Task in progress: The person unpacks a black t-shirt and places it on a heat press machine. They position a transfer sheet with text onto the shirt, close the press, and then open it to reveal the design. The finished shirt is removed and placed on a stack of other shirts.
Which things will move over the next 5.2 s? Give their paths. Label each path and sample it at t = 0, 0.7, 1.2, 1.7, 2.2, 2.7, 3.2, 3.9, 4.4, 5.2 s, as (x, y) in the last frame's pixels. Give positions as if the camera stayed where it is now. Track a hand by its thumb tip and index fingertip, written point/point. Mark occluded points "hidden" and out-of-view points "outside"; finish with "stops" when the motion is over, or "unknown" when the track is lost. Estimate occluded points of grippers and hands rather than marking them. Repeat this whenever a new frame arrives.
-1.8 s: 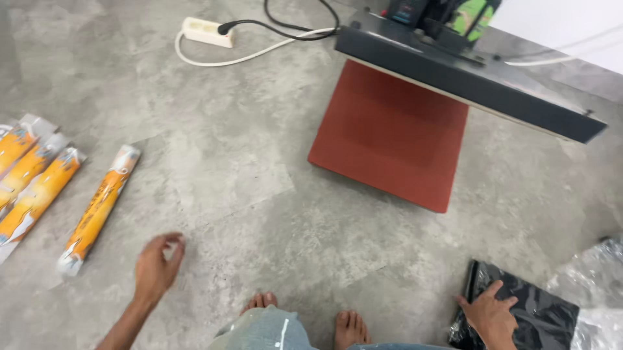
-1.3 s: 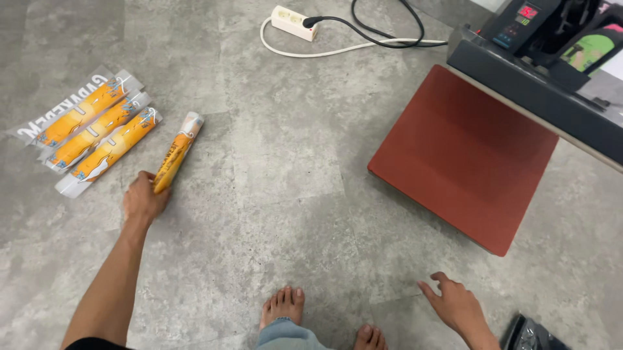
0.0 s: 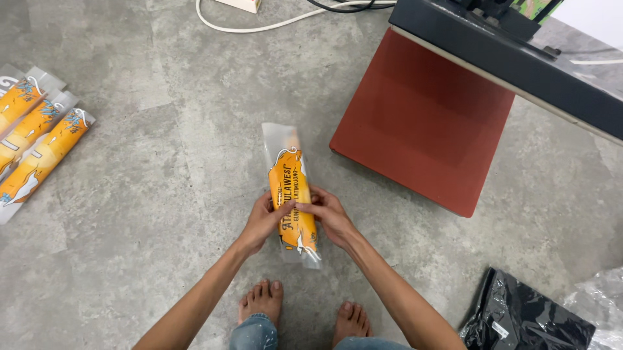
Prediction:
rolled orange illustrated transfer sheets: (292, 196) (264, 201) (241, 201) (237, 186) (211, 166) (193, 175) (167, 182) (167, 178) (171, 182) (174, 157)
left hand: (303, 202)/(297, 201) (237, 209)/(238, 191) (200, 201)/(198, 186) (209, 191)/(181, 177) (229, 232)/(204, 194) (200, 208)/(180, 190) (185, 208)/(161, 202) (174, 212)/(161, 191) (139, 212)/(113, 200) (107, 208)/(82, 209)
right hand: (289, 212)/(299, 192) (294, 200)/(291, 192) (281, 194)/(283, 184) (261, 171)/(252, 172) (248, 174)/(238, 175) (215, 179)/(237, 151) (214, 197)/(230, 187) (208, 213)/(191, 190) (231, 209)/(211, 209) (210, 178)/(195, 178)

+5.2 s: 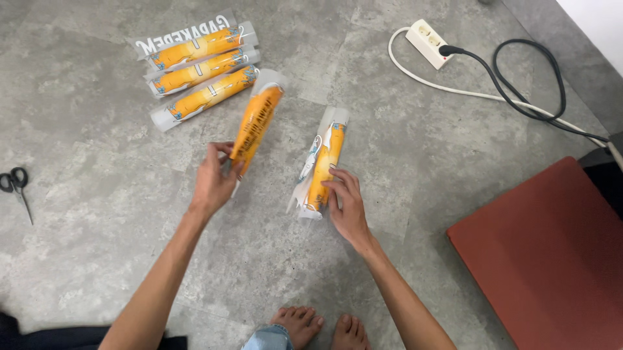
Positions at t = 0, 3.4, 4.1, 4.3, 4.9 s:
rolled orange illustrated transfer sheets: (325, 165) (289, 196) stops
curled orange and blue transfer sheet: (255, 128) (326, 178) stops
GAPAKEREM text transfer sheet: (183, 35) (356, 118) (372, 226) stops
left hand: (246, 170)/(232, 161) (350, 119)/(339, 114) unknown
right hand: (333, 195)/(323, 188) outside outside outside outside

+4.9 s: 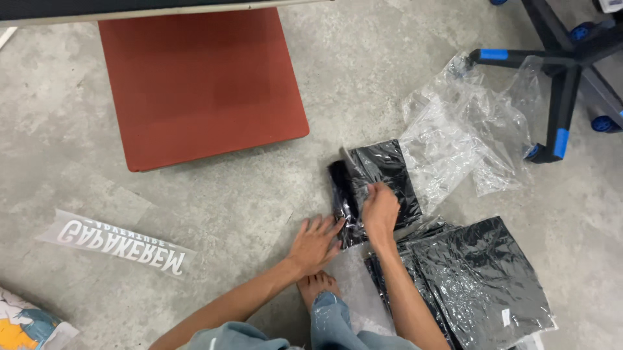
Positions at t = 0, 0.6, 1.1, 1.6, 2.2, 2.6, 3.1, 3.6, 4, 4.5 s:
black t-shirt: (380, 185) (364, 170) (290, 207) (284, 209) (283, 211) (282, 211) (280, 214) (286, 216) (272, 203) (227, 209)
clear plastic shirt bag: (380, 185) (364, 170) (291, 207) (286, 209) (285, 211) (283, 211) (282, 214) (288, 216) (329, 193) (347, 198)
left hand: (342, 244)/(346, 223) (335, 189)/(342, 190) (258, 230)/(260, 230) (228, 236)/(234, 238) (237, 214)/(242, 218) (228, 211)/(235, 204) (214, 209)/(223, 212) (255, 228)/(243, 221) (220, 205)/(228, 204) (235, 248)/(236, 200)
right hand: (370, 192)/(366, 198) (380, 172)/(371, 183) (309, 207)/(325, 186) (311, 209)/(324, 187) (309, 210)/(321, 188) (309, 210)/(322, 188) (308, 210)/(322, 188) (339, 191)/(343, 188) (391, 174)/(387, 176) unknown

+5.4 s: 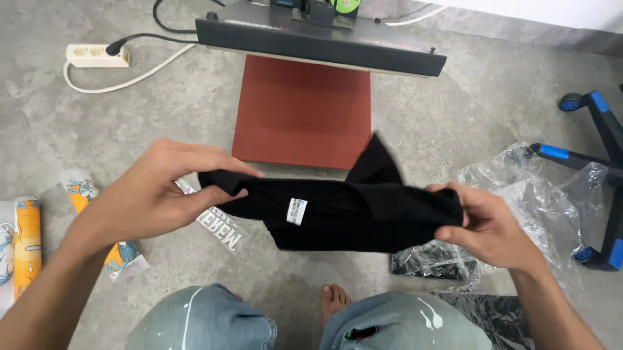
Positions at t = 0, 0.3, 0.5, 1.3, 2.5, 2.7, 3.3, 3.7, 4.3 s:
black t-shirt: (336, 212) (332, 198) (324, 196) (327, 194) (307, 188) (327, 182) (290, 220) (295, 174) (299, 164)
left hand: (240, 201)/(262, 184) (201, 140)/(185, 149) (229, 148)/(208, 157) (64, 136)/(82, 102) (163, 120)/(171, 115) (92, 73)/(109, 84) (203, 178)/(203, 190) (240, 101)/(237, 100) (242, 83)/(239, 77)
right hand: (429, 237)/(449, 232) (445, 206)/(465, 206) (433, 197)/(455, 195) (620, 186)/(622, 139) (472, 169)/(471, 166) (608, 148)/(608, 153) (398, 197)/(396, 198) (372, 121)/(373, 124) (375, 108)/(375, 112)

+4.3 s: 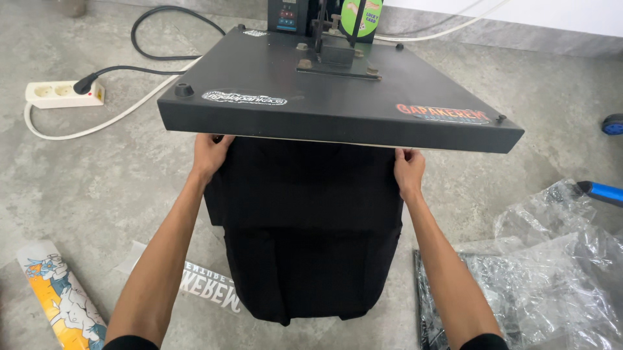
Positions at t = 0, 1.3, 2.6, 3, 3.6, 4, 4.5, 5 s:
left hand: (238, 131)/(235, 122) (227, 214)/(235, 231) (215, 150)/(220, 146) (231, 125)/(233, 131) (237, 130)/(233, 113) (304, 158)/(294, 128) (301, 182)/(291, 150) (283, 212)/(272, 180)
right hand: (399, 149)/(397, 152) (397, 218)/(386, 228) (406, 161)/(407, 159) (401, 142)/(402, 144) (395, 145)/(402, 132) (332, 153)/(337, 132) (356, 171)/(360, 151) (360, 204)/(366, 181)

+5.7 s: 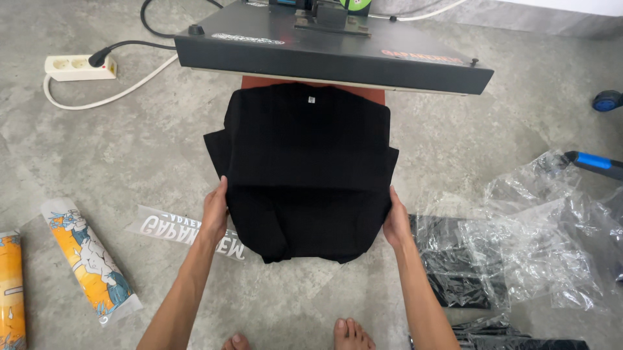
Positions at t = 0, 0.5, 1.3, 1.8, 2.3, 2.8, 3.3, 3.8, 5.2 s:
left hand: (229, 183)/(237, 192) (215, 167)/(220, 173) (208, 162)/(208, 165) (241, 95)/(241, 97) (235, 98)/(232, 95) (308, 217)/(301, 186) (312, 197)/(299, 170) (280, 82)/(277, 65) (310, 132)/(302, 108)
right hand: (390, 190)/(381, 191) (397, 185)/(393, 188) (411, 172)/(405, 177) (387, 116)/(385, 120) (392, 116)/(401, 116) (313, 214)/(323, 184) (323, 184)/(329, 164) (362, 82)/(358, 79) (332, 129)/(339, 113)

